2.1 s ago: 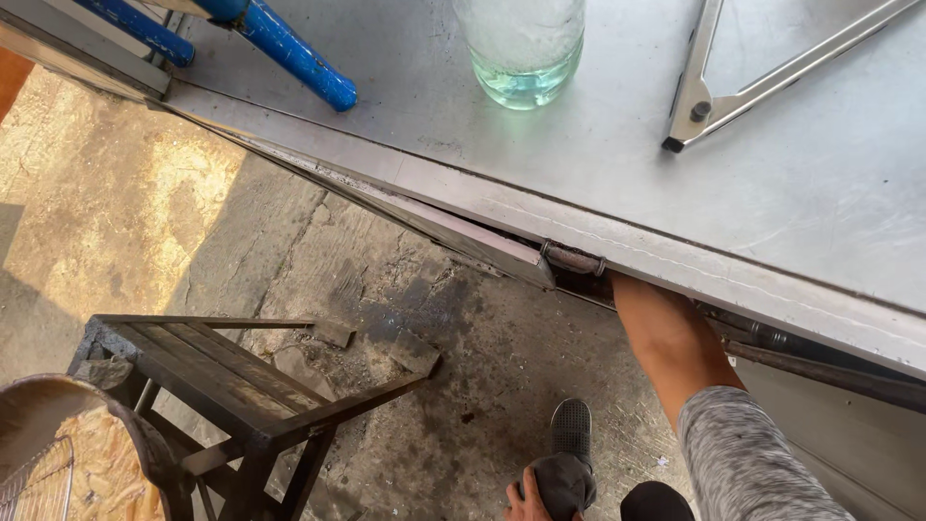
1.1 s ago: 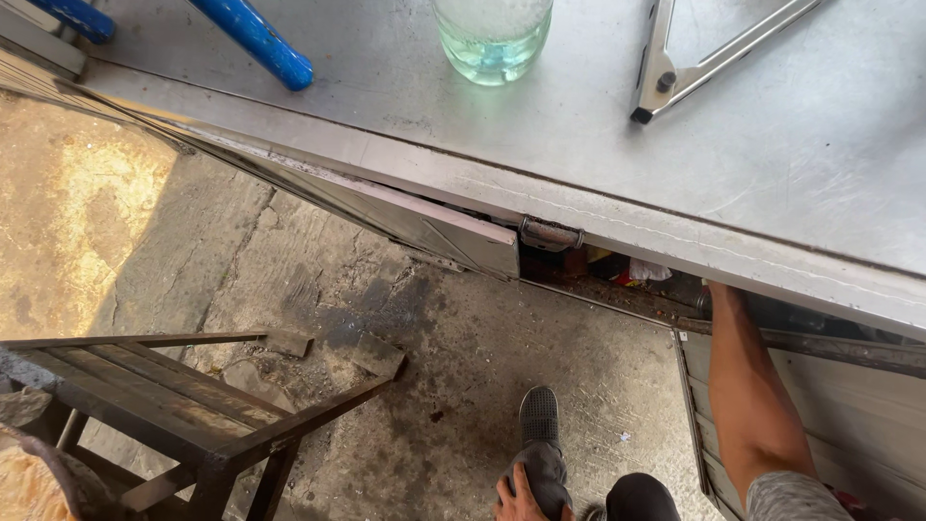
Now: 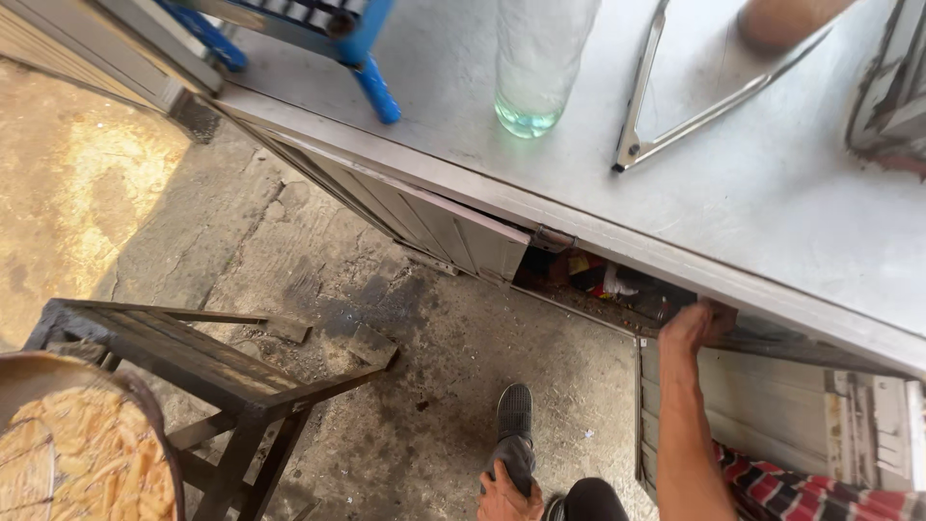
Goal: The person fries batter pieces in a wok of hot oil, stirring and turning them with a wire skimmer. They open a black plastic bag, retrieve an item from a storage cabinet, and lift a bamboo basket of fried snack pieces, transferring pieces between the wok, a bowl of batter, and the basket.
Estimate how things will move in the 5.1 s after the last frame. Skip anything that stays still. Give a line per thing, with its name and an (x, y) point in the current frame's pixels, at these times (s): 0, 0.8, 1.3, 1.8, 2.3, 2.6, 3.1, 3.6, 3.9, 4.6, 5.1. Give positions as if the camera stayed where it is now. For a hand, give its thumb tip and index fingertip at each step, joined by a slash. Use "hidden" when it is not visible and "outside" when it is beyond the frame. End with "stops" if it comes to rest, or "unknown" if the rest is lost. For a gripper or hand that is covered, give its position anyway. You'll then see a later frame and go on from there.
left hand: (537, 483)/(492, 451) outside outside outside outside outside outside unknown
right hand: (708, 269)/(716, 270) outside outside unknown

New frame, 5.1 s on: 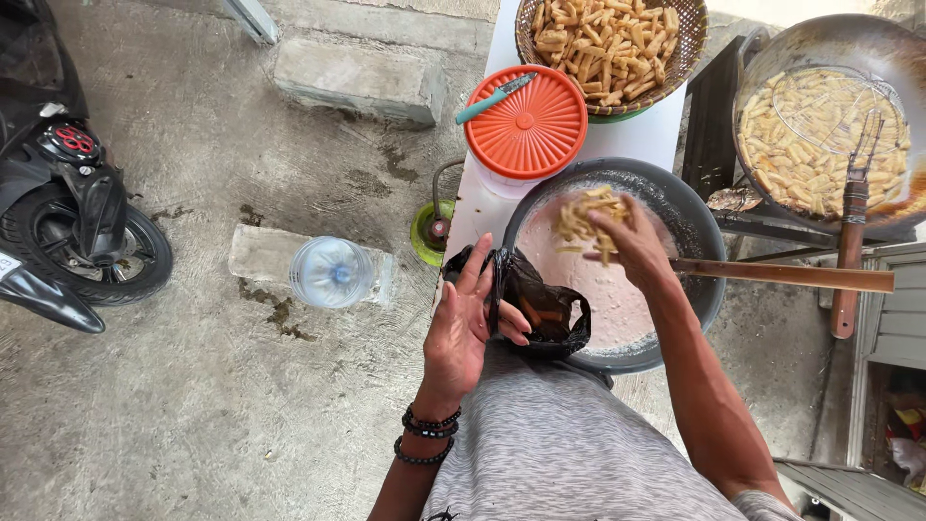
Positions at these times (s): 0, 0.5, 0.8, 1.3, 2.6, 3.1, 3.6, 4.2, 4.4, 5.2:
black plastic bag: (532, 307) (525, 305) (489, 344) (489, 359) (509, 307) (501, 302) (492, 367) (483, 353) (490, 356) (473, 338)
handful of fried sticks: (590, 221) (570, 217) (570, 217) (570, 217) (570, 217) hidden hidden hidden hidden hidden
left hand: (439, 283)/(488, 237) (426, 348)/(484, 279) (366, 388)/(436, 296) (375, 370)/(437, 309) (429, 298)/(461, 242) (416, 336)/(457, 275) (393, 389)/(454, 321) (400, 413)/(457, 333) (424, 433)/(468, 355) (447, 381)/(437, 327)
right hand: (596, 216)/(616, 198) (485, 328)/(482, 326) (443, 338)/(437, 334) (448, 352)/(435, 344) (591, 225)/(604, 208) (502, 342)/(491, 339) (460, 364)/(451, 359) (462, 360)/(453, 352) (465, 360)/(457, 352) (472, 338)/(467, 326)

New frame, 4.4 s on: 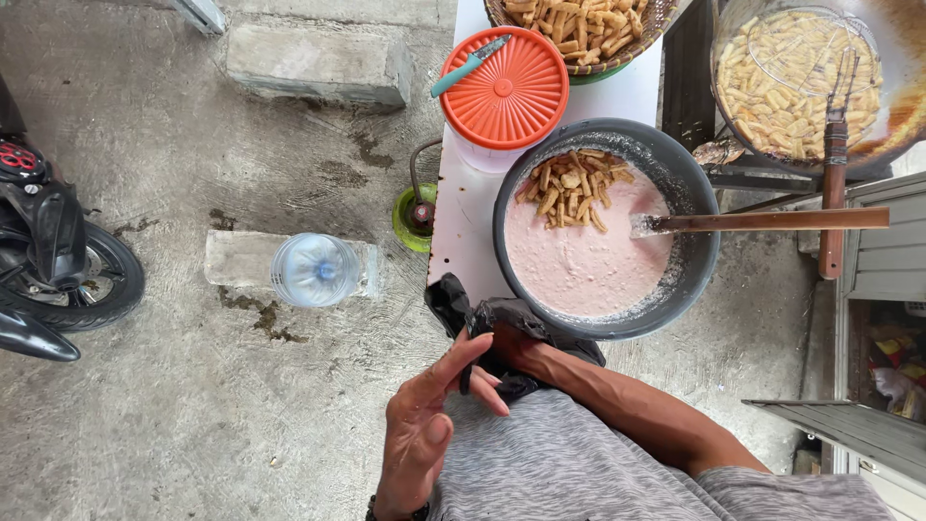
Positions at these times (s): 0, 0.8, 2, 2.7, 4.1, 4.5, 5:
black plastic bag: (495, 336) (475, 320) (471, 328) (473, 326) (456, 309) (479, 273) (500, 243)
left hand: (444, 422)/(477, 337) (456, 366)/(439, 312) (418, 352)/(429, 302) (483, 375)/(447, 320) (421, 352)/(413, 341) (434, 316)/(430, 312) (412, 232)/(424, 232)
right hand: (468, 343)/(458, 335) (472, 320)/(465, 308) (576, 195)/(584, 190) (448, 331)/(443, 335) (449, 324)/(445, 335) (454, 310)/(449, 323) (561, 230)/(557, 239)

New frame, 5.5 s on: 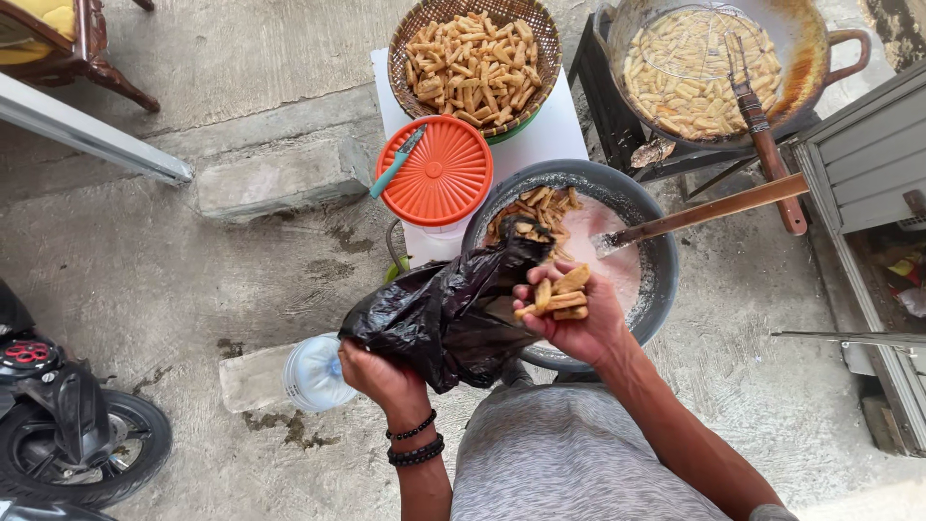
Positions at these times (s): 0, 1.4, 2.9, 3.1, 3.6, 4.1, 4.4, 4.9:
black plastic bag: (441, 316) (660, 334) (797, 326) (829, 320) (752, 338) (715, 355) (826, 331) outside
handful of fried sticks: (558, 295) (545, 233) hidden hidden hidden hidden hidden hidden
left hand: (346, 329)/(359, 307) (568, 306)/(598, 288) (722, 306)/(708, 306) (717, 315)/(709, 315) (657, 339)/(650, 321) (661, 341)/(665, 320) (770, 309)/(778, 306) (812, 291)/(801, 298)
right hand: (565, 258)/(547, 276) (659, 321)/(667, 316) (839, 316)/(868, 307) (778, 331)/(775, 318) (717, 345)/(712, 334) (742, 336)/(749, 249) (784, 338)/(781, 299) (871, 345)/(908, 353)

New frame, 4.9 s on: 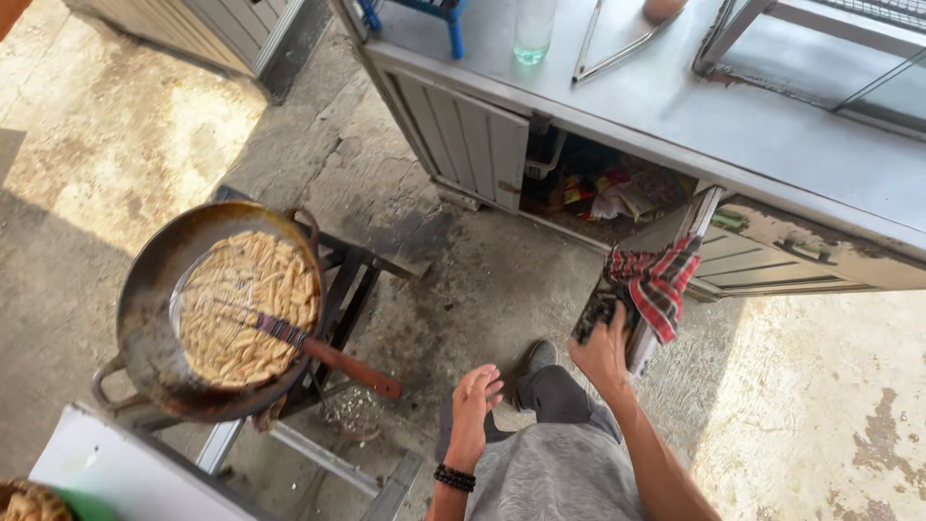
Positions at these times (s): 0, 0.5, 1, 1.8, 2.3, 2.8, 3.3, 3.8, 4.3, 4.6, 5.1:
black plastic bag: (600, 311) (585, 213) (574, 150) (607, 130) (561, 185) (565, 202) (526, 128) stops
green and yellow glove packet: (615, 185) (615, 185) (615, 185) (615, 185) (615, 185) (615, 185) (615, 185) (648, 179) (577, 176) (571, 181) (568, 185)
left hand: (484, 374)/(492, 368) (507, 306)/(493, 292) (502, 282)/(488, 265) (497, 292)/(482, 278) (544, 210)/(535, 195) (551, 210)/(549, 217) (538, 197)/(532, 187) (545, 207)/(551, 208) (577, 208)/(564, 185) (566, 205)/(568, 196) (560, 207)/(564, 190)
right hand: (576, 336)/(602, 315) (572, 138)/(594, 123) (565, 168)/(566, 156) (630, 133)/(636, 125) (585, 192)/(584, 173) (577, 214)/(583, 199) (529, 131)/(537, 112) (654, 198)/(667, 207) (565, 216)/(583, 210) (572, 214)/(583, 200) (580, 202)/(581, 195)

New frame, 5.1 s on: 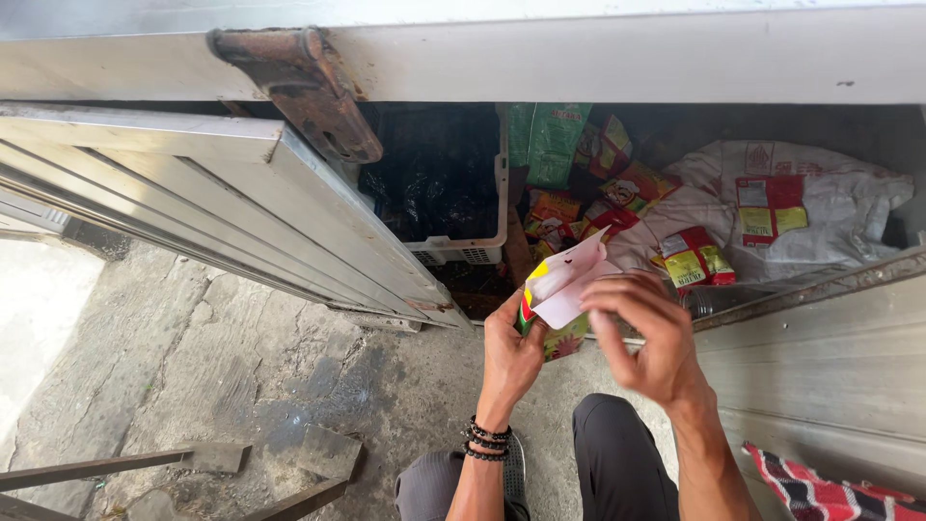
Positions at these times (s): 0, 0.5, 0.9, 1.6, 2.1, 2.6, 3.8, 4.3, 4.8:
green and yellow glove packet: (561, 297) (581, 326) (580, 330) (572, 321) (583, 327) (573, 283) hidden hidden hidden
clear plastic glove: hidden hidden (575, 301) (572, 314) (604, 309) (714, 280) outside outside outside
left hand: (552, 317)/(548, 282) (575, 335)/(563, 287) (571, 337)/(555, 277) (559, 343)/(549, 273) (560, 354)/(591, 301) (567, 303)/(578, 273) outside unknown
right hand: (593, 306)/(592, 294) (597, 283)/(593, 274) (588, 312)/(583, 275) (585, 313)/(587, 301) (604, 287)/(615, 270) (824, 272)/(837, 280) outside outside outside

